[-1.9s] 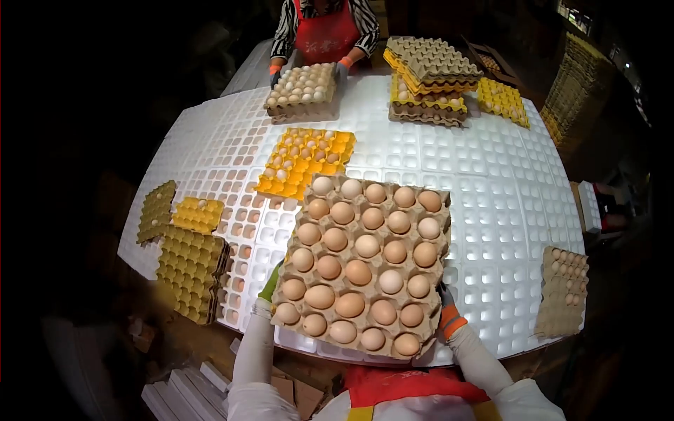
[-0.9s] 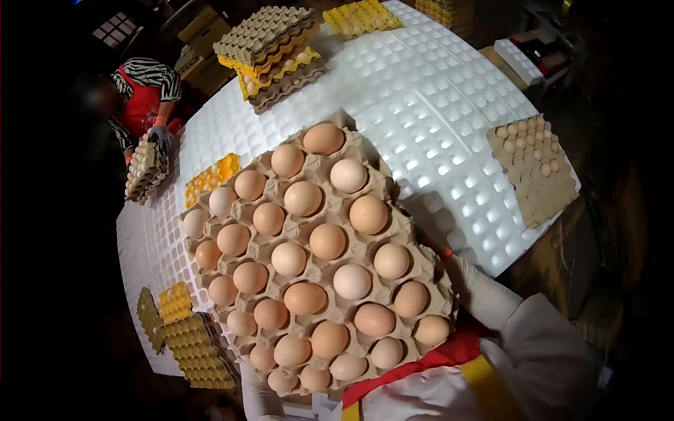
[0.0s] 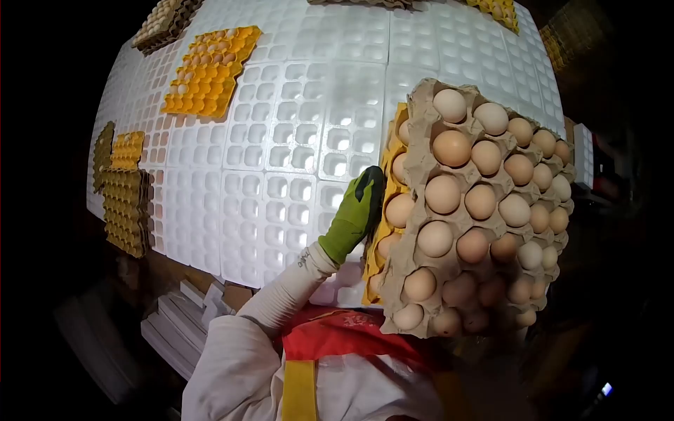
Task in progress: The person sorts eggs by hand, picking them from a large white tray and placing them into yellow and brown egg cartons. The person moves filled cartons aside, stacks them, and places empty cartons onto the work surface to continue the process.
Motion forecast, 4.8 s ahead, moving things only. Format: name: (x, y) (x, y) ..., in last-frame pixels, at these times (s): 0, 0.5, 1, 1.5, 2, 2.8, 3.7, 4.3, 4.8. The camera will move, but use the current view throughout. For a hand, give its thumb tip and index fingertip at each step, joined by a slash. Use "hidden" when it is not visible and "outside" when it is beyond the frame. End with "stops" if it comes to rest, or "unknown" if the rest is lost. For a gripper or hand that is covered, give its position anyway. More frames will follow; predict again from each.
brown cardboard egg tray: (487, 216) (489, 209) (354, 223) (279, 224) (282, 213) stops
full yellow egg tray: (388, 210) (407, 167) (267, 164) (244, 176) (233, 202) stops
partly filled orange-yellow egg tray: (211, 72) (211, 72) (211, 72) (211, 72) (211, 72) (204, 68) (370, 56) stops
pale egg: (450, 105) (461, 102) (276, 89) (245, 151) (235, 154) stops
pale egg: (490, 119) (499, 113) (344, 79) (274, 151) (257, 156) stops
brown egg: (452, 147) (466, 138) (297, 134) (257, 173) (242, 177) stops
light brown egg: (408, 317) (428, 297) (286, 312) (248, 270) (239, 268) (239, 268) (239, 268) (239, 268) (229, 273)
brown egg: (562, 152) (568, 148) (521, 99) (346, 162) stops
pale egg: (560, 188) (566, 182) (519, 170) (337, 196) (341, 191) stops
left hand: (374, 192)/(375, 170) (417, 239)/(382, 177) (232, 261)/(218, 196) (224, 230)/(215, 199) (209, 202)/(203, 180) (166, 100)/(169, 90) (308, 76)/(300, 68) (204, 233)/(208, 222) (221, 282)/(219, 262)
right hand: (526, 261)/(534, 250) (545, 262)/(554, 248) (517, 285)/(526, 263) (352, 238)/(368, 217) (308, 235)/(330, 205) (221, 69)/(248, 63) (430, 65)/(449, 62) (256, 241)/(256, 210) (251, 295)/(251, 276)

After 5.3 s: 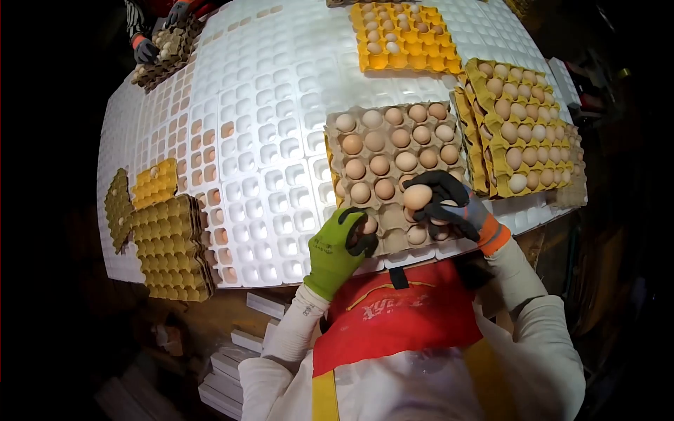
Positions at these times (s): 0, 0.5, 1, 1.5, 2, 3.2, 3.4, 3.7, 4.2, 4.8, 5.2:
brown egg: (352, 144) (352, 144) (352, 144) (352, 144) (352, 144) (352, 144) (352, 144) (352, 144) (312, 122) hidden hidden
left hand: (370, 236)/(364, 215) (357, 193)/(355, 189) (246, 166)/(250, 154) (199, 113)/(197, 108) (217, 107)/(214, 96) (352, 174)/(354, 153) (358, 172)/(359, 154) (346, 150)/(344, 130) (324, 126)/(317, 103) (259, 88)/(252, 83) (265, 95)/(262, 84)
right hand: (420, 211)/(412, 182) (390, 200)/(387, 184) (312, 175)/(300, 164) (209, 100)/(214, 91) (233, 89)/(226, 85) (409, 170)/(409, 152) (425, 167)/(425, 138) (383, 172)/(381, 151) (379, 148)/(377, 135) (292, 80)/(299, 69) (272, 89)/(272, 80)

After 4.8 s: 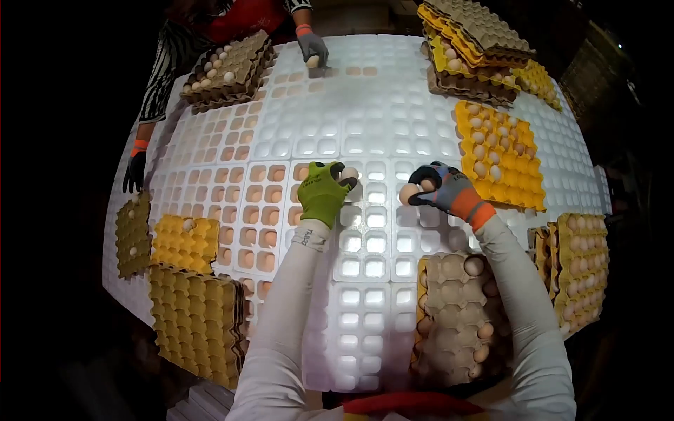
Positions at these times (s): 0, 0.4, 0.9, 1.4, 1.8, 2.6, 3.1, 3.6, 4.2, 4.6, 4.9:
left hand: (354, 184)/(344, 172) (359, 194)/(357, 178) (307, 188)/(306, 169) (282, 182)/(280, 160) (412, 290)/(424, 271) (484, 383)/(484, 364) (497, 374)/(501, 355) (486, 374)/(496, 349) (494, 344)/(496, 330) (489, 330)/(492, 306) (410, 178)/(405, 166)
right hand: (411, 201)/(416, 185) (369, 189)/(368, 175) (366, 215)/(364, 204) (484, 270)/(481, 253) (518, 340)/(531, 320) (506, 356)/(508, 346) (542, 359)/(538, 343) (520, 342)/(523, 329) (539, 334)/(525, 328) (536, 316)/(524, 307) (433, 180)/(439, 167)

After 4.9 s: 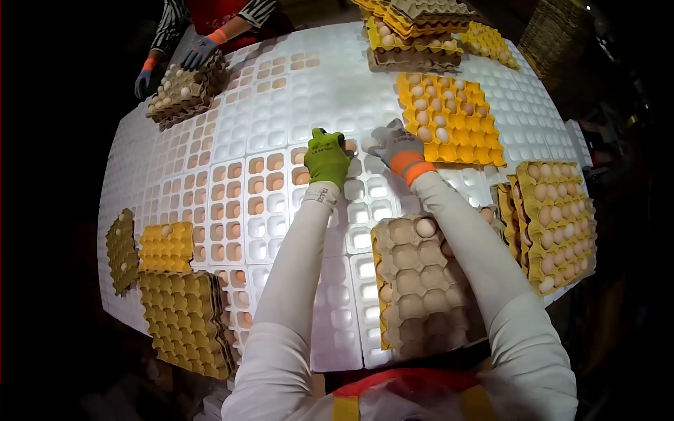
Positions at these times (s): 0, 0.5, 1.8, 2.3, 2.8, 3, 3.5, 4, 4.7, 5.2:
pale egg: (425, 227) (425, 227) (444, 215) hidden hidden hidden hidden hidden hidden hidden
left hand: (349, 152)/(343, 142) (357, 177)/(358, 154) (455, 221)/(457, 204) (471, 220)/(468, 213) (322, 246)/(312, 231) (264, 225)/(251, 217) (266, 228)/(260, 214) (280, 246)/(281, 227) (506, 297)/(510, 288) (501, 278)/(505, 260)
right hand: (370, 150)/(376, 138) (363, 179)/(357, 162) (519, 263)/(509, 242) (492, 249)/(491, 233) (397, 240)/(385, 235) (288, 214)/(300, 194) (286, 193)/(288, 185) (308, 248)/(308, 224) (503, 334)/(505, 327) (496, 324)/(499, 300)

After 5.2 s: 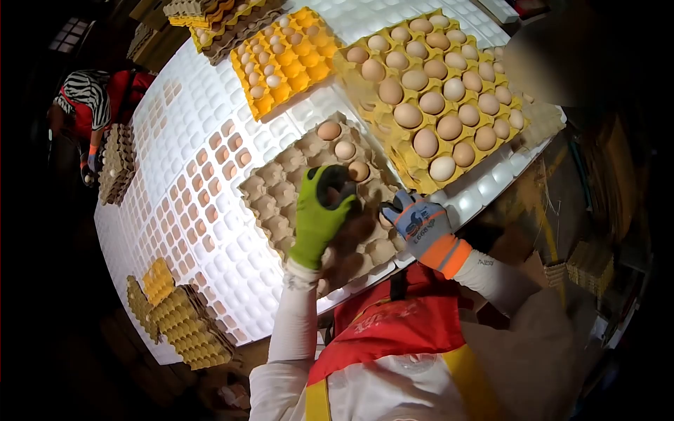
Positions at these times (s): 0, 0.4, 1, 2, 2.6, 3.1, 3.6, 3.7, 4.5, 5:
brown cardboard egg tray: (324, 205) (324, 205) (324, 205) (324, 205) (340, 205) (248, 263) (192, 327) (193, 328) (185, 333) (185, 333)
pale egg: (344, 149) (344, 149) (334, 166) hidden hidden hidden hidden hidden hidden hidden
left hand: (348, 190)/(344, 168) (314, 169)/(305, 147) (331, 132)/(320, 123) (205, 281)/(194, 272) (271, 277)/(252, 260) (224, 331)/(203, 316) (181, 361)/(170, 351) (182, 360)/(171, 352) (309, 290)/(297, 278) (305, 290)/(293, 277)
right hand: (401, 237)/(384, 210) (362, 189)/(350, 163) (343, 173)/(333, 147) (213, 264)/(203, 260) (353, 196)/(355, 169) (285, 289)/(277, 264) (228, 343)/(218, 325) (244, 328)/(236, 316) (342, 265)/(334, 252) (327, 288)/(311, 263)

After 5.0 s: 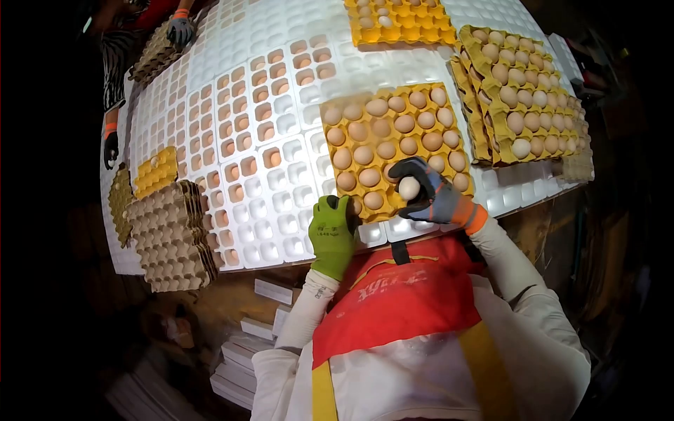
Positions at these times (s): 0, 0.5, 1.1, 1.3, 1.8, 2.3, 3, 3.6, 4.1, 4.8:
left hand: (352, 218)/(348, 198) (349, 192)/(347, 178) (342, 148)/(336, 142) (305, 181)/(288, 167) (242, 236)/(227, 224) (242, 236)/(233, 227) (250, 240)/(239, 225) (392, 194)/(394, 171) (366, 174)/(361, 151) (332, 139)/(332, 124)
right hand: (396, 214)/(391, 181) (383, 190)/(378, 163) (384, 184)/(373, 192) (352, 205)/(348, 199) (249, 194)/(245, 187) (248, 232)/(239, 224) (317, 194)/(309, 173) (424, 205)/(418, 185) (414, 181)/(414, 156) (389, 154)/(387, 140)

